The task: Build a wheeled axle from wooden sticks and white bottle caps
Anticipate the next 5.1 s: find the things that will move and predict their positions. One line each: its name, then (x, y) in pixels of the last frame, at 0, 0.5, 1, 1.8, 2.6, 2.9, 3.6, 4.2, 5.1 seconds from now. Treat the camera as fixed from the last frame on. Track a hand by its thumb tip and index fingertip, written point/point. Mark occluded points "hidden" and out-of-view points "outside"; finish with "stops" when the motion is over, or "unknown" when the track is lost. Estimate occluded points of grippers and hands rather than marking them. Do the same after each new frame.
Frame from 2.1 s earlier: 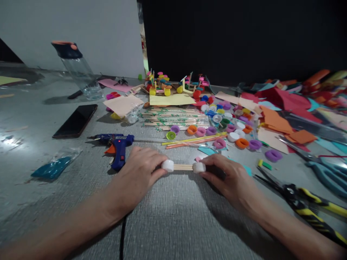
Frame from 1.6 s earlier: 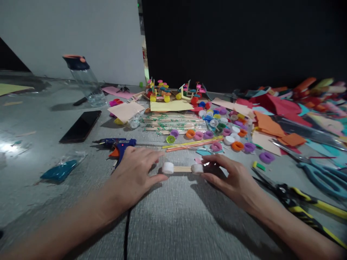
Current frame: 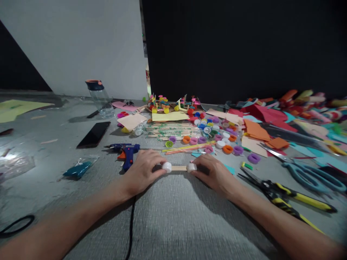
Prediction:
wooden axle with white bottle caps: (179, 168) (179, 169) (179, 169) (186, 178) stops
turquoise paper strip: (200, 155) (200, 155) (205, 157) (212, 157) stops
left hand: (167, 171)/(167, 166) (157, 153)/(157, 156) (164, 172)/(166, 162) (174, 181)/(174, 174) (172, 181)/(172, 176) (171, 181)/(171, 175) (172, 182)/(172, 175) (172, 181)/(172, 176) (154, 150)/(159, 149)
right hand: (193, 170)/(191, 167) (207, 154)/(210, 162) (215, 158)/(214, 157) (201, 180)/(201, 178) (201, 180)/(201, 180) (201, 179)/(201, 179) (201, 179)/(200, 179) (201, 180)/(200, 179) (211, 155)/(208, 159)

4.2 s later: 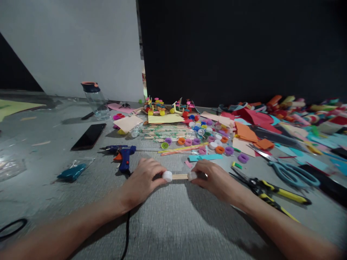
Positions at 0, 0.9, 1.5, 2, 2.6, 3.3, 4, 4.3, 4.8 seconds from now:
left hand: (167, 181)/(167, 176) (151, 151)/(155, 150) (166, 182)/(166, 175) (166, 181)/(163, 175) (163, 182)/(164, 170) (164, 179)/(162, 178) (148, 150)/(154, 151) (148, 155)/(157, 142) (144, 145)/(148, 149)
right hand: (195, 179)/(194, 178) (204, 155)/(201, 159) (196, 179)/(196, 180) (192, 180)/(194, 179) (194, 180)/(191, 173) (193, 178)/(192, 179) (205, 154)/(202, 155) (206, 155)/(201, 158) (205, 156)/(202, 160)

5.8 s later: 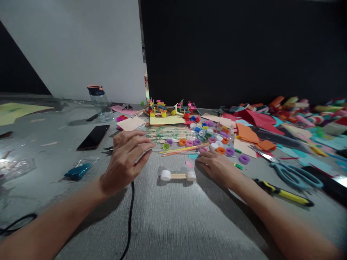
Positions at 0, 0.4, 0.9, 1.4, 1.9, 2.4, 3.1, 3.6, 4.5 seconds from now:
turquoise paper strip: (194, 157) (223, 157) (220, 157) (217, 158) (213, 158) stops
left hand: (149, 152)/(155, 147) (151, 152)/(156, 149) (149, 151)/(154, 149) (133, 135)/(135, 136) (132, 132)/(133, 133) (165, 175)/(167, 157) (168, 175)/(169, 173) (162, 163)/(164, 157) (158, 158)/(161, 156)
right hand: (201, 163)/(200, 165) (199, 162)/(190, 160) (189, 150)/(189, 147) (190, 151)/(194, 155) unknown

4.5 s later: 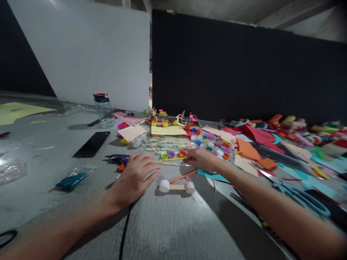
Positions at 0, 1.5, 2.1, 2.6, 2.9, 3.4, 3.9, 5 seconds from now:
single wooden stick: (175, 165) (178, 158) (164, 149) (179, 164) (197, 165) (179, 161) (179, 166) (179, 166)
left hand: (159, 172)/(162, 170) (168, 176)/(168, 181) (167, 174)/(167, 182) (176, 189)/(175, 200) (171, 189)/(167, 201) (167, 159)/(167, 153) (162, 149)/(162, 144) (179, 141)/(178, 153)
right hand: (187, 163)/(188, 161) (223, 174)/(222, 178) (284, 231)/(283, 223) (228, 207)/(221, 203) (189, 164)/(186, 174) (192, 147)/(194, 147) (182, 146)/(183, 142) (193, 119)/(188, 130)

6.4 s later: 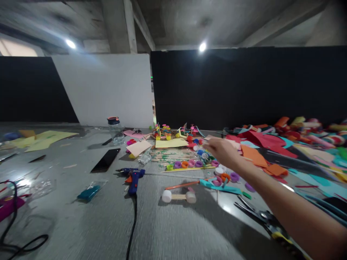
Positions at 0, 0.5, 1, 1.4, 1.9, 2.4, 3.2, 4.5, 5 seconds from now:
single wooden stick: (182, 176) (182, 176) (182, 176) (182, 176) (182, 176) (182, 176) (195, 162) (195, 173) (189, 153)
wooden chopstick from clear wrapper: hidden (172, 157) (179, 156) (196, 155) (182, 146) (204, 134) (215, 136) (198, 172) (186, 152)
clear green-printed chopstick wrapper: hidden (172, 157) (179, 156) (195, 156) (174, 159) (178, 154) hidden hidden hidden
right hand: (203, 143)/(205, 146) (176, 156)/(177, 153) (185, 158)/(188, 158) (208, 148)/(212, 156) (172, 149)/(180, 164) (201, 126)/(207, 138) (216, 120)/(215, 132) (204, 167)/(199, 171) (189, 211)/(182, 207)

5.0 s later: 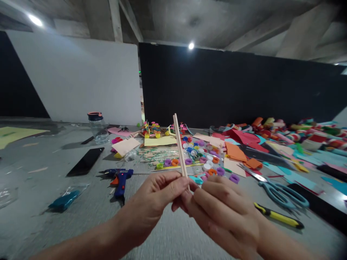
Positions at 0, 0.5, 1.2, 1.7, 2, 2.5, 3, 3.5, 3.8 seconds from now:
single wooden stick: (182, 152) (193, 167) (198, 159) (196, 162) (196, 155) (171, 173) (168, 177) hidden hidden
wooden chopstick from clear wrapper: (179, 150) (195, 166) (199, 158) (197, 160) (198, 155) (205, 149) (203, 150) (205, 144) (201, 125)
left hand: (191, 177)/(192, 201) (197, 187)/(202, 205) (198, 187)/(205, 201) (200, 186)/(204, 202) (198, 187)/(201, 198) (164, 165)/(160, 173) (168, 164)/(169, 167) (190, 179)/(189, 188) (182, 168)/(182, 173)
right hand: (184, 212)/(177, 208) (189, 166)/(196, 181) (190, 164)/(199, 177) (190, 161)/(200, 179) (190, 160)/(198, 177) (194, 151)/(203, 168) (191, 155)/(201, 172) (201, 149)/(202, 165) (192, 183)/(194, 184)

